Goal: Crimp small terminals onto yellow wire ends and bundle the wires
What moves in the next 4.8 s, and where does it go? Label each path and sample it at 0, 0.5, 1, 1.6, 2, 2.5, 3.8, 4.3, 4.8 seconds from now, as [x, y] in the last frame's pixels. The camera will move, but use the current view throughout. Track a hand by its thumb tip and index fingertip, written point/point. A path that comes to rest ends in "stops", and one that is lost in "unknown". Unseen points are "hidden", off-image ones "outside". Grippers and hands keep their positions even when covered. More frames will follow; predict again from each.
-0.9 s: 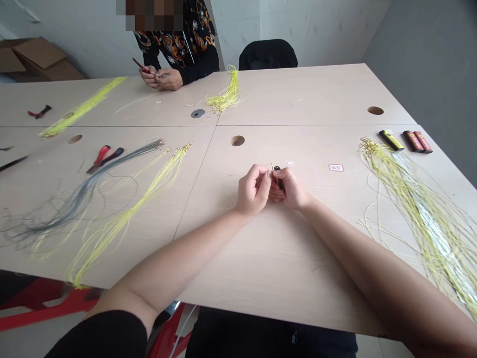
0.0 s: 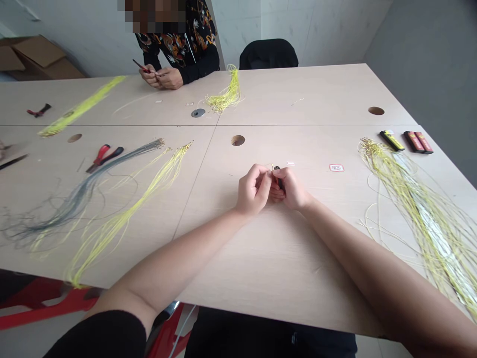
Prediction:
red and black lighter: [279, 178] [279, 178] [292, 166] [298, 169] [297, 168] [311, 153] hidden outside [452, 131]
thin yellow wire: hidden hidden hidden hidden hidden hidden [295, 209] [294, 202] [294, 194]
left hand: [272, 172]/[270, 180] [272, 172]/[268, 180] [271, 170]/[266, 181] [273, 172]/[267, 182] [272, 171]/[266, 182] [268, 167]/[264, 178] [290, 209]/[297, 213] [287, 202]/[294, 207] [287, 198]/[294, 203]
right hand: [270, 172]/[278, 185] [270, 173]/[279, 183] [278, 164]/[285, 178] [273, 166]/[274, 172] [273, 165]/[276, 171] [289, 161]/[293, 152] unknown

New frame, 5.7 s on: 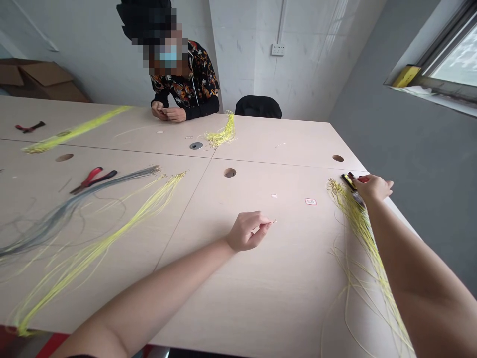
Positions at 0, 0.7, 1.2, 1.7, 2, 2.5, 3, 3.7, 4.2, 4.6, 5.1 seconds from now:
red and black lighter: hidden [365, 182] [367, 170] [299, 179] [268, 192] [263, 199] [269, 204] [266, 207] [262, 209] stops
thin yellow wire: [274, 222] [273, 221] [273, 221] [266, 212] [258, 206] [251, 201] stops
left hand: [268, 225]/[272, 228] [268, 225]/[271, 229] [267, 224]/[269, 229] [262, 216]/[263, 222] [256, 209]/[256, 215] [250, 203]/[248, 210] [252, 205]/[250, 212] stops
right hand: [351, 180]/[358, 182] [359, 182]/[367, 187] [362, 174]/[367, 175] [291, 186]/[295, 182] [264, 202]/[264, 197] [258, 206]/[259, 207] [259, 202]/[270, 214] [257, 202]/[266, 216] [260, 196]/[262, 217] [261, 193]/[260, 212] [258, 204]/[258, 217]

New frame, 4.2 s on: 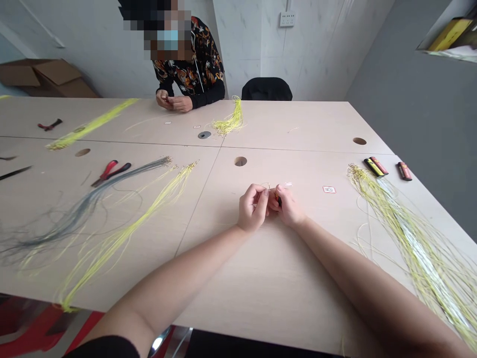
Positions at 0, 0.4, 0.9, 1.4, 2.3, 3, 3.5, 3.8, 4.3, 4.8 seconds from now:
red and black lighter: [279, 197] [279, 193] [277, 195] [277, 196] [276, 196] [276, 195] [276, 195] [275, 195] [279, 191] [289, 186]
right hand: [276, 184]/[277, 206] [277, 181]/[275, 200] [273, 192]/[274, 206] [271, 191]/[276, 205] [270, 186]/[277, 204] [268, 185]/[277, 201] [268, 186]/[276, 201] [268, 185]/[276, 202] [273, 182]/[277, 199] [268, 185]/[268, 190]

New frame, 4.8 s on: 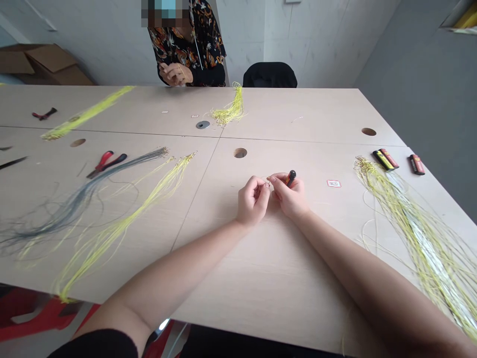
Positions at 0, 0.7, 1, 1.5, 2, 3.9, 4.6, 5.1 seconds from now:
red and black lighter: [291, 179] [294, 176] [291, 180] [287, 179] [287, 179] hidden hidden [381, 152]
thin yellow wire: [269, 181] [267, 180] [268, 182] [267, 182] [266, 182] hidden hidden [369, 255]
left hand: [271, 183]/[264, 194] [269, 182]/[263, 193] [269, 183]/[262, 193] [269, 184]/[262, 193] [269, 184]/[262, 192] [291, 228]/[304, 225] [285, 218]/[290, 222] [285, 215]/[289, 220]

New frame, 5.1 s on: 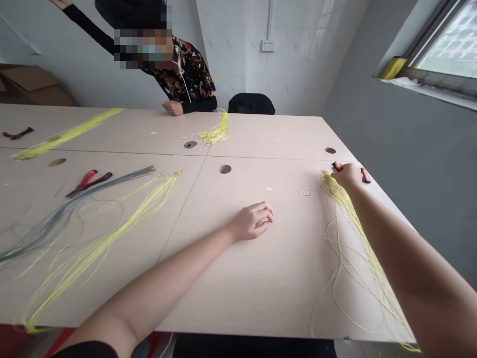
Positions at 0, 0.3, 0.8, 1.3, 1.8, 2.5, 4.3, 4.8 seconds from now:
red and black lighter: [337, 167] [318, 156] [274, 181] [267, 182] [269, 182] [267, 182] [271, 179] [273, 178]
small bundle of yellow wires: [108, 237] [108, 237] [108, 237] [123, 223] [138, 210] [134, 221] [132, 236] [132, 236]
left hand: [265, 222]/[268, 226] [265, 222]/[269, 225] [245, 202]/[247, 200] unknown
right hand: [333, 178]/[337, 175] [308, 165]/[308, 164] [260, 185]/[259, 186] [257, 187]/[257, 189] [257, 186]/[257, 188] [257, 188]/[256, 189] [259, 184]/[259, 185] [260, 184]/[260, 184]

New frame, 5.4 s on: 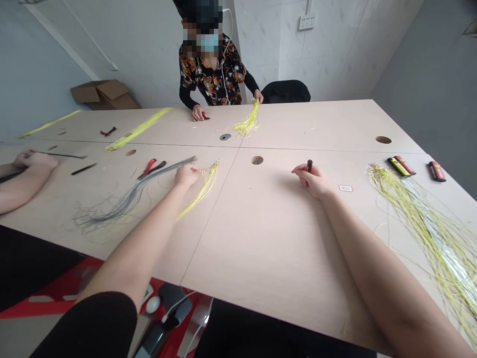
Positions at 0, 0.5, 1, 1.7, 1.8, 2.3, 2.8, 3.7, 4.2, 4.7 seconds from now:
red and black lighter: [309, 167] [309, 167] [308, 166] [310, 167] [311, 166] [297, 181] stops
left hand: [198, 173]/[200, 173] [201, 172]/[200, 174] [196, 168]/[198, 170] [244, 164]/[246, 166] [272, 180]/[275, 184] [276, 190]/[278, 193] [277, 190]/[280, 194] [286, 194]/[277, 195] [289, 192]/[279, 195] [284, 189]/[275, 194]
right hand: [295, 173]/[294, 173] [294, 173]/[294, 173] [295, 173]/[294, 174] [295, 173]/[294, 173] [296, 172]/[295, 172] [287, 187]/[287, 190] unknown

